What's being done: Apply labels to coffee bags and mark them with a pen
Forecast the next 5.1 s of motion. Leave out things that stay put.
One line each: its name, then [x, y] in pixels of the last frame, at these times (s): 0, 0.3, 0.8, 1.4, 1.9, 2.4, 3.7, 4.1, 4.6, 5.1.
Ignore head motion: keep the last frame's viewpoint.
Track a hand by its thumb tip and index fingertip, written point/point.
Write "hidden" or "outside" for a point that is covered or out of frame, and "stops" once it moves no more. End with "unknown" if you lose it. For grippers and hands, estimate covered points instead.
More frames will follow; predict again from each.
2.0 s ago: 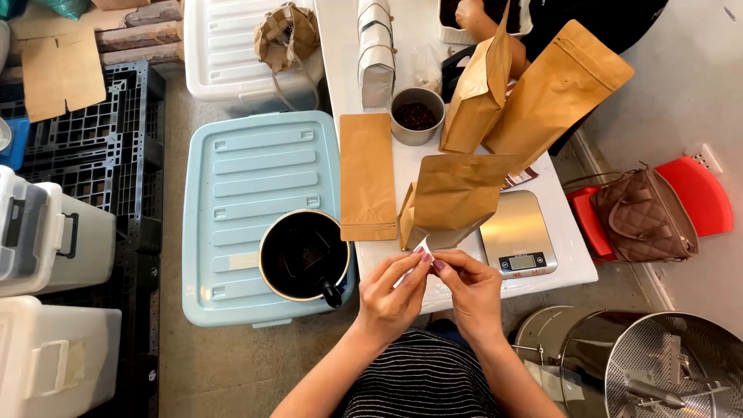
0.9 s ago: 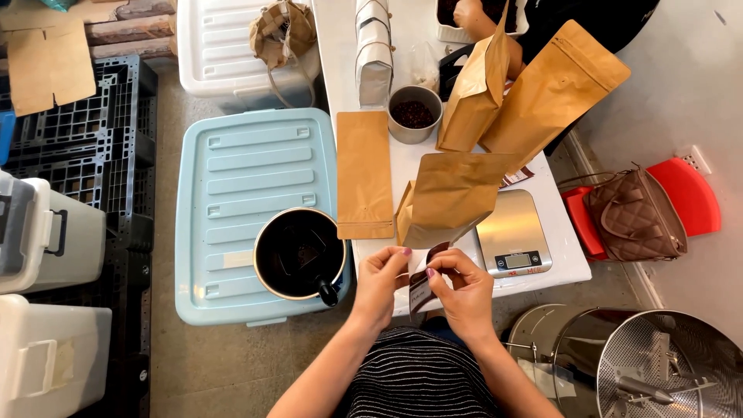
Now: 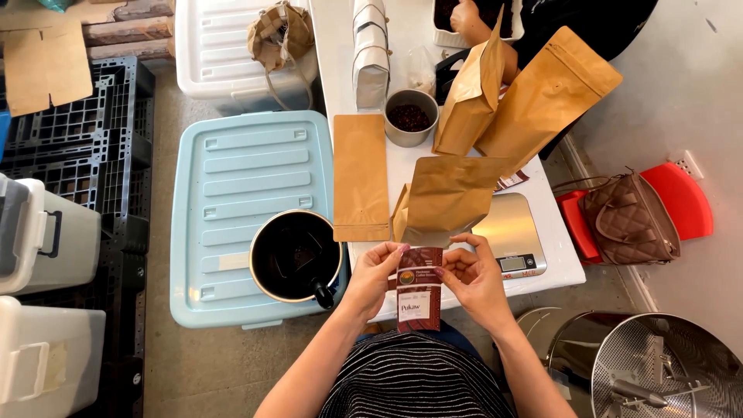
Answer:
maroon coffee label: [419, 289] [418, 302] [429, 298] [430, 299] [428, 296] [422, 297] [430, 304] [469, 305] [529, 284] [508, 266]
white label backing paper: hidden hidden [415, 288] [419, 288] hidden hidden [441, 273] [435, 279] [416, 287] [402, 275]
left hand: [407, 251]/[411, 253] [417, 269]/[415, 272] [420, 265]/[421, 276] [417, 276]/[417, 266] [417, 271]/[416, 270] [423, 269]/[418, 275] [424, 266]/[420, 276] [408, 273]/[408, 281] [388, 279]/[387, 282] [388, 287]/[361, 281]
right hand: [436, 271]/[452, 237] [435, 284]/[448, 248] [437, 283]/[445, 247] [439, 282]/[453, 248] [444, 281]/[458, 249] [440, 285]/[449, 254] [456, 287]/[457, 285] [492, 297]/[491, 300] [540, 276]/[539, 278] [520, 260]/[522, 260]

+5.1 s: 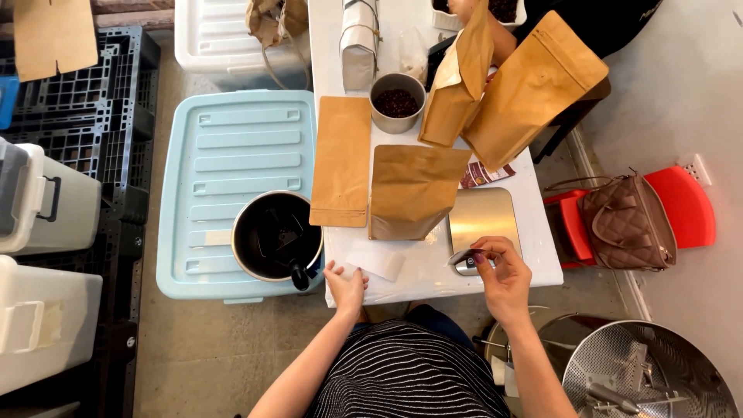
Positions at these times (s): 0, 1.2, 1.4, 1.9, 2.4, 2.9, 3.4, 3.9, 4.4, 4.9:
maroon coffee label: [463, 257] [461, 231] [445, 225] [409, 207] [404, 194] stops
filled kraft coffee bag: [414, 190] [407, 177] [398, 173] stops
left hand: [358, 270]/[332, 262] [402, 141]/[397, 151] [384, 129]/[375, 140] [377, 122]/[372, 134] stops
right hand: [475, 251]/[477, 252] [478, 222]/[480, 222] [462, 210]/[464, 207] [418, 187]/[421, 180] [412, 175]/[414, 167] stops

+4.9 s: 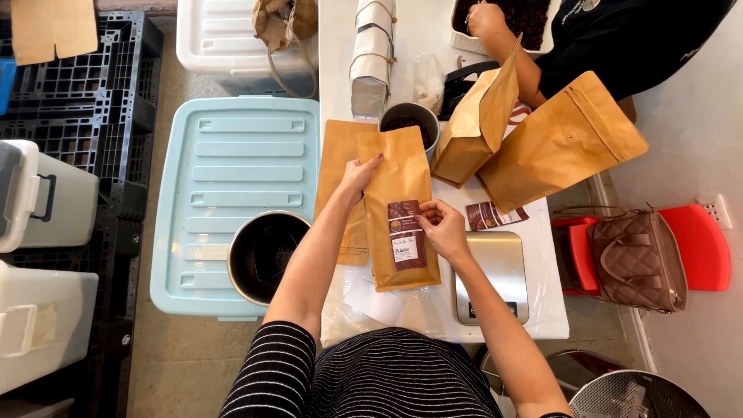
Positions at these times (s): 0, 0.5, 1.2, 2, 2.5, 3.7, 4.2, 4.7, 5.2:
right hand: [416, 217]/[419, 207] [408, 223]/[419, 208] [410, 208]/[447, 176] [403, 228]/[441, 192] [391, 238]/[435, 189] [401, 212]/[453, 168] [397, 236]/[448, 192] [395, 268]/[447, 213] [415, 243]/[462, 197]

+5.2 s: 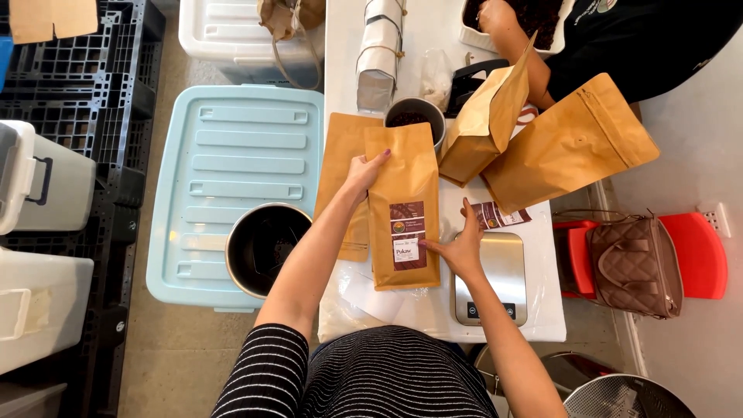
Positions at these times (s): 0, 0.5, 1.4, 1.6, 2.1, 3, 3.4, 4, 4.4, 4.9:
maroon coffee label: [407, 236] [407, 238] [409, 245] [410, 253] [410, 258] [410, 257] [419, 274] [426, 277] [420, 260] [383, 201]
filled kraft coffee bag: [403, 206] [404, 207] [403, 211] [404, 216] [409, 225] [407, 226] [423, 234] [432, 235] [432, 215] [394, 148]
flat empty kraft bag: [336, 175] [336, 175] [336, 175] [336, 175] [336, 175] [336, 175] [336, 175] [354, 189] [345, 188] [342, 191]
left hand: [391, 151]/[386, 160] [390, 152]/[385, 163] [388, 159]/[382, 171] [390, 165]/[384, 176] [396, 175]/[389, 186] [393, 169]/[387, 181] [419, 182]/[414, 192] [350, 219]/[319, 211] [329, 217]/[322, 210] [331, 215]/[321, 201]
right hand: [417, 242]/[466, 197] [403, 208]/[456, 169] [403, 280]/[456, 225] [409, 235]/[466, 187] [412, 282]/[449, 226] [414, 241]/[446, 193] [477, 215]/[464, 176] [463, 183]/[459, 192] [468, 170]/[464, 180] [434, 102]/[430, 110]

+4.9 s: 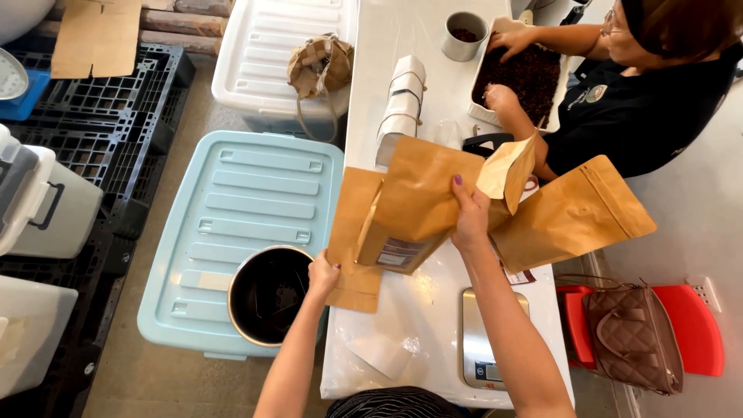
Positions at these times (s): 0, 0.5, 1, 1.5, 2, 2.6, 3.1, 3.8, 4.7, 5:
maroon coffee label: [398, 253] [376, 213] [372, 219] stops
filled kraft coffee bag: [416, 206] [381, 168] [376, 179] stops
flat empty kraft bag: [354, 240] [361, 243] [358, 256] stops
filled kraft coffee bag: [504, 180] [504, 180] [504, 180] [489, 191] [472, 232] [440, 270] [424, 265] [443, 278] stops
maroon coffee label: [520, 276] [520, 276] [520, 276] [520, 276] [520, 276] [520, 276] [520, 276] [520, 276] [489, 271] [488, 269]
left hand: [339, 263]/[330, 248] [345, 265]/[332, 251] [352, 254]/[324, 227] [352, 240]/[336, 202] [348, 238]/[334, 198] [444, 286]/[433, 241] [408, 247]/[403, 242] [423, 270]/[401, 235] [389, 355]/[393, 340] [392, 352]/[394, 338]
right hand: [455, 168]/[450, 175] [401, 136]/[399, 145] [444, 163]/[449, 127] [523, 184]/[522, 174] [513, 214]/[512, 216] [467, 234]/[462, 238] [434, 257]/[446, 210] [474, 264]/[483, 251] [510, 279]/[506, 280] [509, 282]/[507, 284]

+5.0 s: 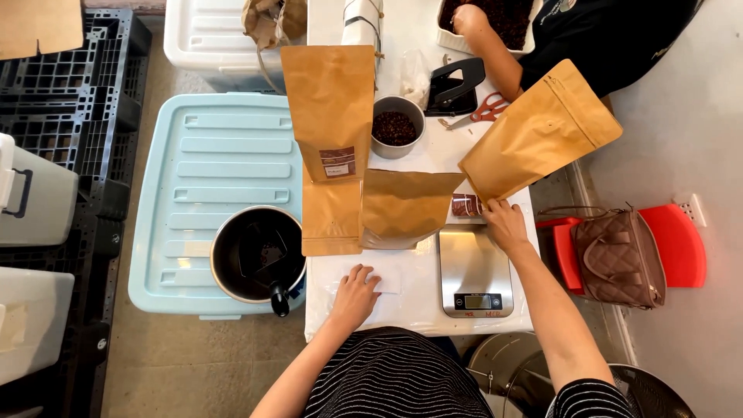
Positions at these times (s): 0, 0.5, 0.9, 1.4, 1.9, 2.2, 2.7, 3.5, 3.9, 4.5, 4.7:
maroon coffee label: [471, 206] [434, 283] [385, 287] [384, 281] [395, 308] [396, 306] [396, 310] [394, 288] stops
maroon coffee label: hidden hidden [393, 305] [389, 297] hidden hidden hidden [377, 288] stops
left hand: [377, 294]/[378, 280] [385, 282]/[381, 276] [382, 287]/[375, 279] [391, 285]/[383, 275] [390, 276]/[387, 267] [390, 282]/[398, 274] [393, 284]/[392, 272] [396, 294]/[402, 294] stops
right hand: [490, 214]/[489, 217] [433, 287]/[435, 284] [385, 301]/[390, 298] [393, 301]/[395, 308] [406, 278]/[409, 269] [400, 279]/[404, 271] [401, 279]/[400, 268] [405, 290]/[400, 283] stops

